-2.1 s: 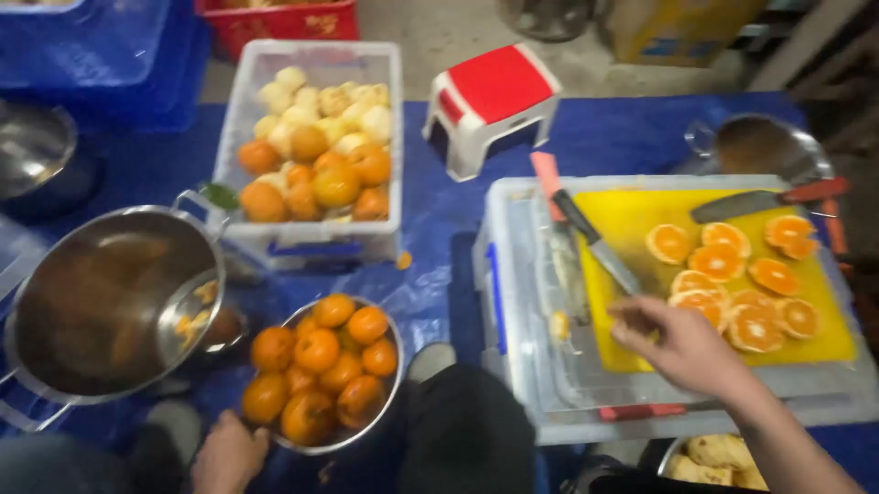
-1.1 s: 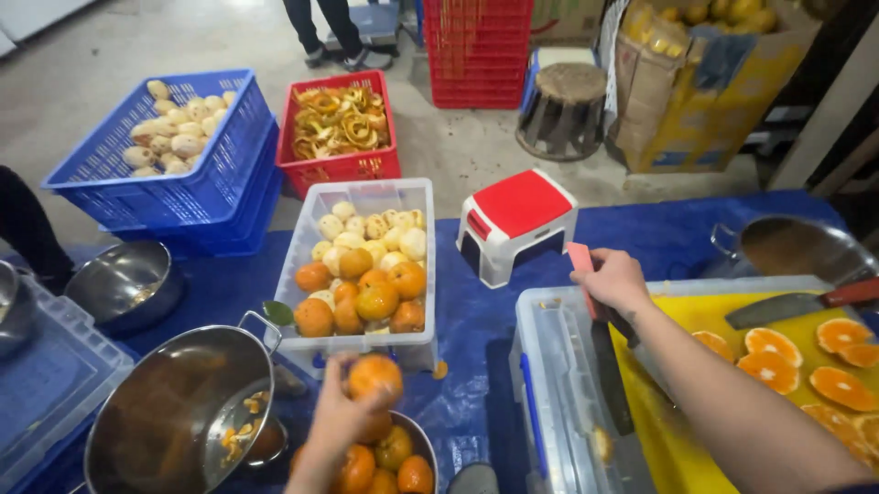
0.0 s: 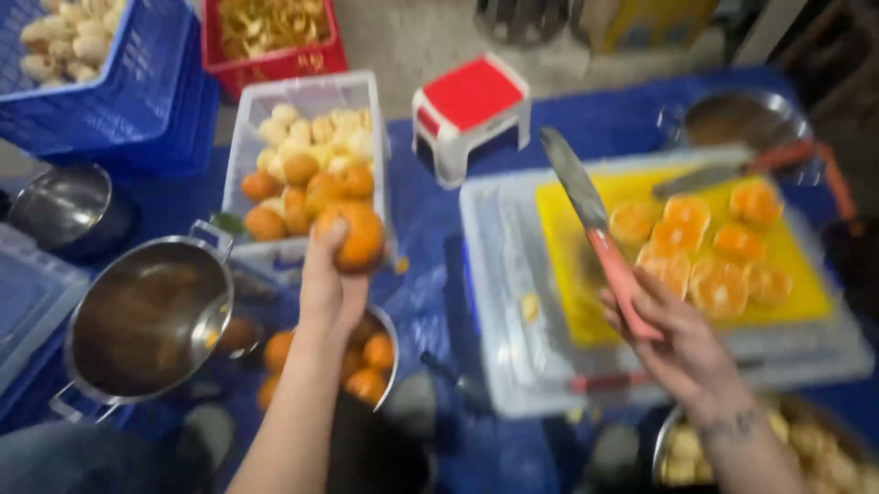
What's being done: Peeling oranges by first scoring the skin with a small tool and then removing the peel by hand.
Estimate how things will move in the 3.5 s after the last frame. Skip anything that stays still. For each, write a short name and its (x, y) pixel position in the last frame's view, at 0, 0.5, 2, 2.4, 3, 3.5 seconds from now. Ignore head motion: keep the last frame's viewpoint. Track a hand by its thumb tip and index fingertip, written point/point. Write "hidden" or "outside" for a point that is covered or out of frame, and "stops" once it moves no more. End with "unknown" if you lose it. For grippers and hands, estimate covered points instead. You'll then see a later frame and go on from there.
whole orange: (350, 236) (303, 250) (340, 281) (328, 267) (356, 242) (349, 235)
pink-handled knife: (599, 233) (516, 287) (509, 261) stops
small black-handled knife: (456, 380) (456, 380) (431, 376) (388, 373) (534, 238) (529, 247)
left hand: (343, 224)/(337, 199) (298, 227)/(284, 227) (354, 273)/(326, 255) (324, 258)/(307, 248) (359, 229)/(333, 224) (353, 221)/(324, 216)
right hand: (636, 301)/(634, 273) (552, 330)/(555, 316) (457, 392)/(459, 386) (437, 396)/(428, 387) (537, 243)/(551, 226) (524, 320)/(543, 288)

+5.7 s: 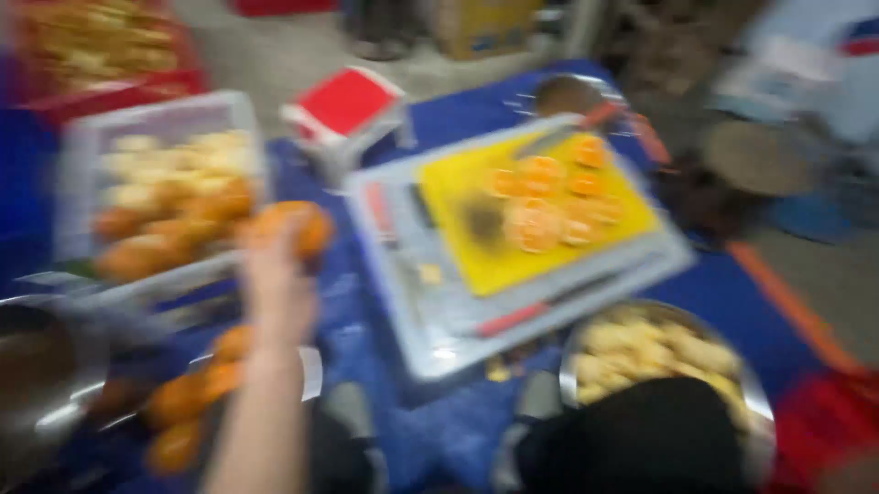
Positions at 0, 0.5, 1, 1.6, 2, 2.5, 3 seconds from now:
whole orange: (291, 233) (300, 221) (317, 222) (377, 226) (374, 227) (358, 225) (352, 213)
left hand: (297, 223)/(272, 222) (318, 201)/(288, 206) (330, 198)/(303, 201) (384, 221)/(361, 198) (383, 219)/(361, 198) (367, 217)/(340, 200) (362, 216)/(339, 200)

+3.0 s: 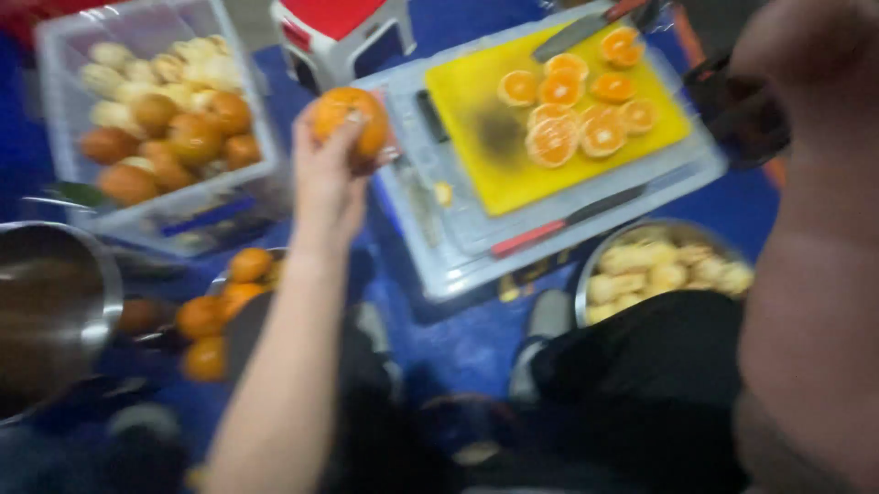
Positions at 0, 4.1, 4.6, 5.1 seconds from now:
whole orange: (349, 126) (353, 148) (357, 150) (363, 147)
left hand: (360, 129)/(333, 112) (366, 136)/(327, 114) (375, 140)/(337, 121) (379, 141)/(348, 124)

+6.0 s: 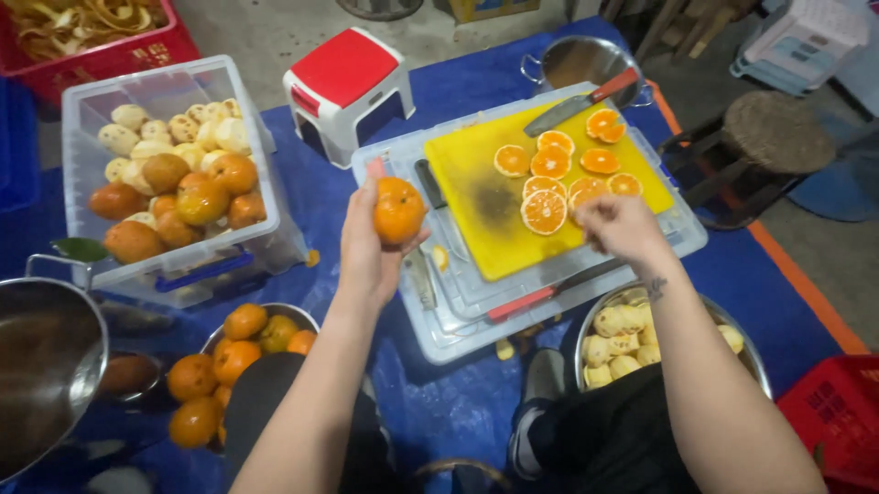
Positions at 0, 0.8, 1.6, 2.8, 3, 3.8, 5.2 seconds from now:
whole orange: (397, 211) (392, 225) (377, 229) (388, 228) (391, 227) (398, 219) (404, 195)
long red-handled knife: (558, 288) (558, 288) (580, 280) (608, 267) (605, 270) hidden (475, 140)
left hand: (373, 178)/(382, 184) (372, 193)/(381, 199) (355, 200)/(365, 202) (369, 198)/(378, 200) (373, 195)/(381, 196) (379, 189)/(390, 192) (368, 175)/(375, 163)
right hand: (579, 217)/(573, 217) (511, 319)/(513, 301) (507, 315)/(506, 306) (548, 293)/(544, 294) (554, 300)/(532, 302) (668, 249)/(633, 222) (457, 232)/(461, 221)

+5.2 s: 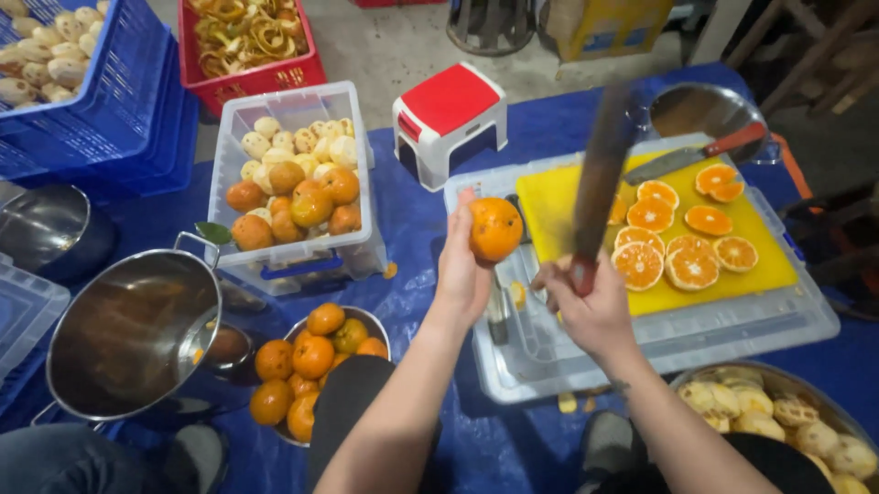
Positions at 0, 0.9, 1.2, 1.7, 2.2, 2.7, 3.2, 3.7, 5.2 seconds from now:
whole orange: (493, 229) (491, 240) (493, 245) (492, 257) (468, 268) (484, 299) (486, 315) (500, 341) (428, 277)
long red-handled knife: (595, 199) (512, 285) (512, 286) (502, 289) (502, 296) (461, 289) (461, 302) (472, 301) (575, 280)
round piece of orange peel: hidden hidden hidden hidden (479, 266) (495, 300) (494, 312) (498, 318) (552, 312)
left hand: (464, 206)/(470, 194) (474, 227)/(489, 228) (480, 237)/(494, 240) (478, 246)/(493, 249) (459, 252)/(475, 256) (455, 271)/(472, 276) (469, 276)/(485, 285) (476, 284)/(495, 296) (402, 241)/(433, 255)
right hand: (542, 274)/(548, 264) (517, 307)/(529, 249) (515, 311)/(526, 250) (512, 315)/(526, 252) (512, 322)/(520, 259) (496, 329)/(496, 262) (504, 336)/(494, 272) (523, 341)/(506, 284) (583, 299)/(597, 262)

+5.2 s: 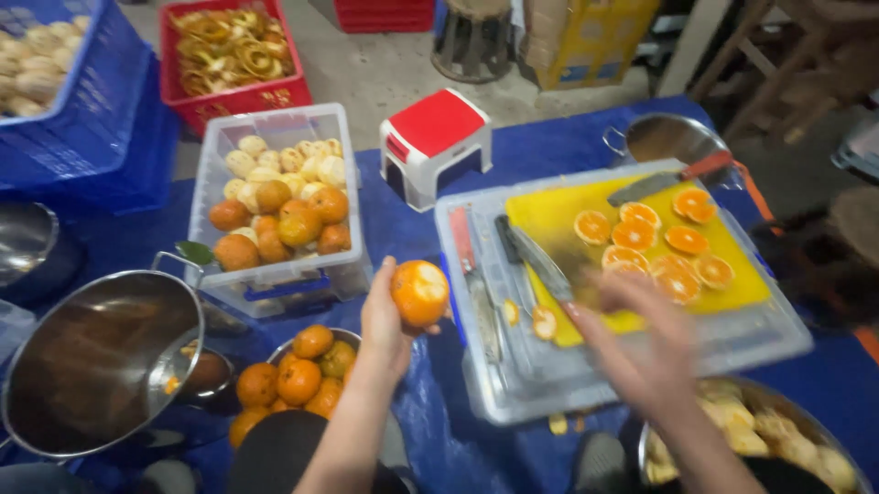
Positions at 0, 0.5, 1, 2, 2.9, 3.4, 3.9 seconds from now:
whole orange: (419, 294) (449, 292) (465, 288) (446, 297) (437, 293) hidden hidden
left hand: (392, 258)/(423, 272) (425, 253)/(445, 271) (436, 253)/(464, 260) (419, 263)/(435, 274) (416, 257)/(436, 268) (523, 299)/(537, 290) unknown

